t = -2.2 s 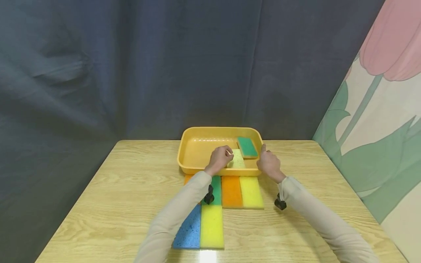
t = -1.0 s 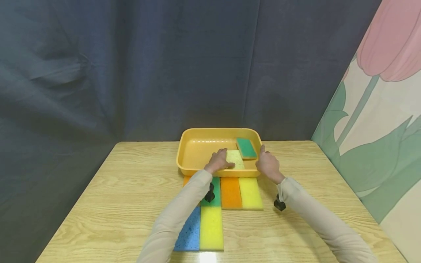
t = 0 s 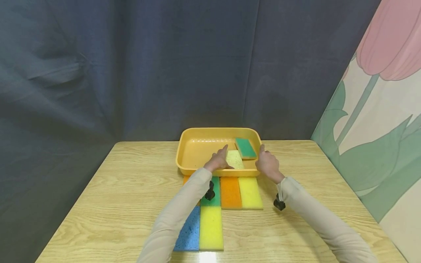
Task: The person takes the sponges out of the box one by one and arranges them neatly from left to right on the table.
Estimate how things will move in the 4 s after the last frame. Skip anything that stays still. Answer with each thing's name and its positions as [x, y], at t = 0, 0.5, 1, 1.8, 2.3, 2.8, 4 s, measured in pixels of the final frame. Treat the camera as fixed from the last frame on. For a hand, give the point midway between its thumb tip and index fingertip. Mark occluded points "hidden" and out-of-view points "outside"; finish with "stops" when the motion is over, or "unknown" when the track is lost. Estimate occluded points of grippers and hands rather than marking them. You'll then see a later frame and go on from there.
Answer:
pale yellow speckled sponge: [234, 159] [233, 159] [232, 158] [226, 155] [223, 153] [224, 149] [228, 151]
left hand: [236, 155] [234, 156] [231, 149] [228, 141] [224, 138] stops

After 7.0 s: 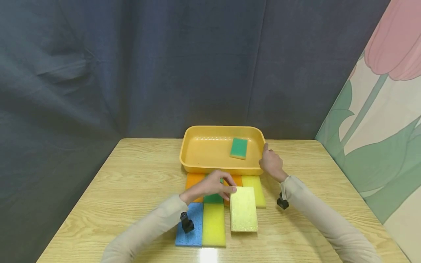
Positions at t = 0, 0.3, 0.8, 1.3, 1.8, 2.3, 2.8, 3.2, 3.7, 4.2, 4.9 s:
pale yellow speckled sponge: [243, 209] [243, 219] [240, 227] stops
left hand: [241, 191] [241, 199] [240, 206] [238, 209] [236, 208] [236, 207] [236, 207] [235, 203] [226, 177] [202, 162] [185, 154]

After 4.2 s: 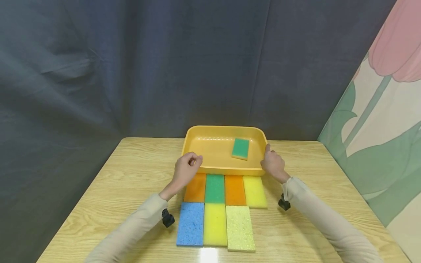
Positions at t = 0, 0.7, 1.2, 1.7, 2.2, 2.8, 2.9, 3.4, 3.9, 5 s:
left hand: [204, 162] [186, 153] stops
right hand: [272, 152] [272, 152] [272, 152] [272, 151] [270, 153] [259, 147] [257, 148] [255, 154] [253, 157] [252, 157]

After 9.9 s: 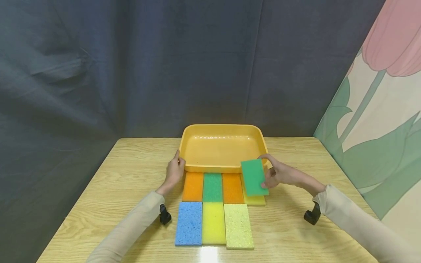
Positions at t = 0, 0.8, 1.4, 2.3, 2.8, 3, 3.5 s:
green-topped scouring sponge: [255, 178] [260, 201] [264, 217] [264, 226] stops
right hand: [266, 171] [270, 186] [274, 199] [274, 209] [273, 208] [271, 208] [271, 205]

